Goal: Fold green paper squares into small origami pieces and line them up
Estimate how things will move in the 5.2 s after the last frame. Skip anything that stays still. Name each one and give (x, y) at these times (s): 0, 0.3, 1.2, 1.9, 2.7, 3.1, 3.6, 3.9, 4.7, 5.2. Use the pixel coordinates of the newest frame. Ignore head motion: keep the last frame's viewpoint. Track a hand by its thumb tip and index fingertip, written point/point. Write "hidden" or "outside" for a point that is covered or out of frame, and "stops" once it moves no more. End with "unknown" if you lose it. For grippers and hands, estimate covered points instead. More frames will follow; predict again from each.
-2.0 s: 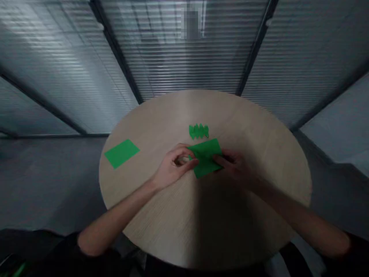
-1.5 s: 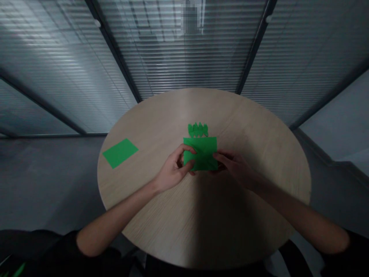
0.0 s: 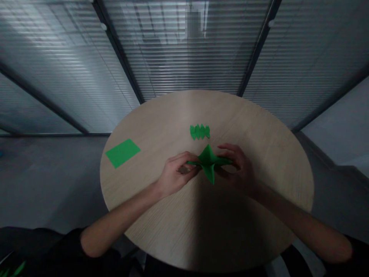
left hand: (199, 167)/(200, 164) (204, 170)/(198, 151) (203, 168)/(203, 171) (205, 171)/(207, 174) (205, 168)/(204, 177) (208, 175)/(206, 181) (208, 170)/(204, 174) (206, 166)/(204, 174) (208, 170)/(205, 173) (205, 165)/(197, 155)
right hand: (212, 168)/(215, 153) (210, 167)/(211, 163) (209, 170)/(209, 171) (208, 170)/(207, 177) (207, 173)/(209, 171) (210, 168)/(208, 168) (209, 169)/(212, 168) (209, 167)/(212, 167) (213, 161)/(214, 167) (216, 159)/(217, 161)

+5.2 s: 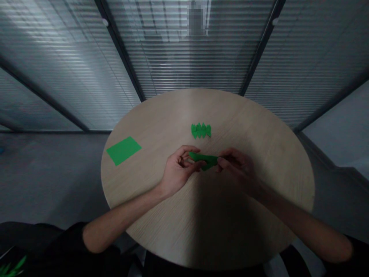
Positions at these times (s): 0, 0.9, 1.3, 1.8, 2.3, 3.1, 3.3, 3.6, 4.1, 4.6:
green origami paper: (205, 161) (207, 169) (208, 161) (211, 158) (210, 159) (207, 169) stops
left hand: (206, 164)/(198, 153) (207, 163)/(204, 153) (211, 171)/(207, 178) (212, 172)/(207, 172) (211, 168)/(207, 177) (212, 168)/(205, 172) (209, 163)/(200, 167) (204, 157)/(199, 162) (206, 158)/(200, 167) (203, 169)/(205, 165)
right hand: (217, 159)/(219, 160) (208, 167)/(208, 170) (210, 163)/(211, 167) (214, 158)/(214, 164) (212, 160)/(213, 165) (208, 168)/(211, 171) (208, 168)/(212, 172) (207, 169)/(211, 172) (206, 167)/(210, 172) (208, 168)/(213, 172)

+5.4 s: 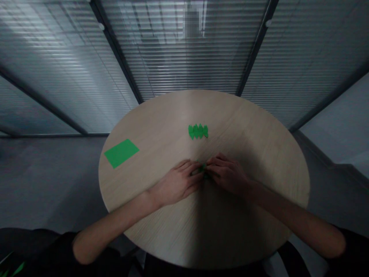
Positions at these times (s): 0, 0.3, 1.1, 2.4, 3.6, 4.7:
left hand: (201, 186)/(204, 177) (200, 171)/(202, 173) (202, 181)/(202, 170) (196, 192)/(203, 182) (196, 193)/(202, 180) (198, 192)/(203, 178)
right hand: (209, 171)/(205, 172) (207, 173)/(204, 174) (215, 184)/(201, 177) (226, 192)/(217, 171) (224, 193)/(214, 177) (209, 181)/(198, 172)

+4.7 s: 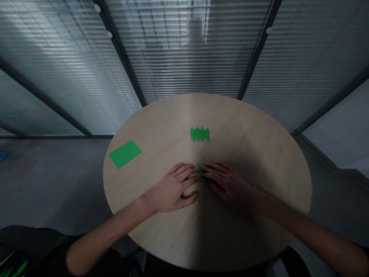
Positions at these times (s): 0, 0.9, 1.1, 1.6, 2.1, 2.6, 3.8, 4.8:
green origami paper: (202, 173) (203, 175) (202, 174) (208, 167) (208, 162) (206, 166) stops
left hand: (199, 195)/(204, 180) (200, 197)/(204, 179) (198, 186)/(202, 172) (203, 161)/(203, 161) (201, 161)/(199, 159) (211, 178)/(204, 165) (204, 167)/(204, 167) (208, 169)/(208, 165)
right hand: (210, 184)/(199, 175) (210, 183)/(201, 172) (213, 180)/(203, 178) (208, 166)/(205, 168) (209, 161)/(207, 162) (210, 170)/(209, 168) (209, 168)/(210, 171) (209, 169)/(209, 171)

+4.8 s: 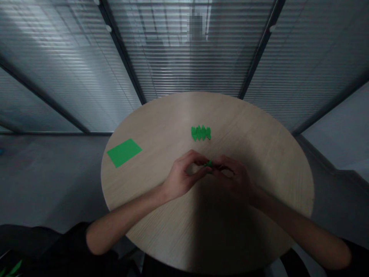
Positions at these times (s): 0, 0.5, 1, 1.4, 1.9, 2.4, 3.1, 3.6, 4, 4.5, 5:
green origami paper: (208, 165) (209, 166) (207, 166) (205, 167) (207, 163) (205, 169) (205, 170) (203, 169) (206, 173) (208, 165) (204, 174)
left hand: (210, 169)/(209, 165) (209, 167)/(208, 165) (207, 161)/(202, 163) (207, 162)/(203, 163) (210, 163)/(203, 175) (206, 160)/(201, 173) (205, 161)/(201, 173) (204, 157)/(199, 173) (210, 164)/(202, 180) (211, 167)/(207, 181) (207, 161)/(200, 174)
right hand: (210, 169)/(210, 171) (212, 171)/(212, 171) (209, 170)/(212, 175) (208, 170)/(209, 178) (209, 167)/(209, 177) (206, 172)/(208, 180) (204, 173)/(206, 183) (206, 171)/(210, 183) (206, 172)/(207, 181) (210, 166)/(212, 177) (206, 174)/(210, 183)

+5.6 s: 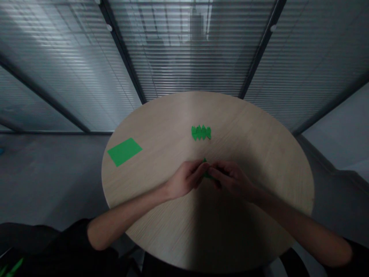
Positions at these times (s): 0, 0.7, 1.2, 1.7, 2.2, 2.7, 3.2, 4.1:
green origami paper: (206, 169) (206, 162) (208, 169) (206, 164) (208, 165) (208, 162) stops
left hand: (209, 164)/(204, 178) (206, 160)/(202, 174) (209, 164)/(204, 179) (209, 172)/(200, 169) (211, 179)/(205, 170) (203, 161)/(201, 154) (207, 162)/(206, 158) (206, 165)/(205, 156)
right hand: (207, 169)/(209, 179) (209, 169)/(211, 177) (210, 167)/(208, 173) (208, 165)/(206, 168) (210, 164)/(208, 165) (214, 159)/(213, 161) (209, 168)/(208, 162) (211, 166)/(209, 160)

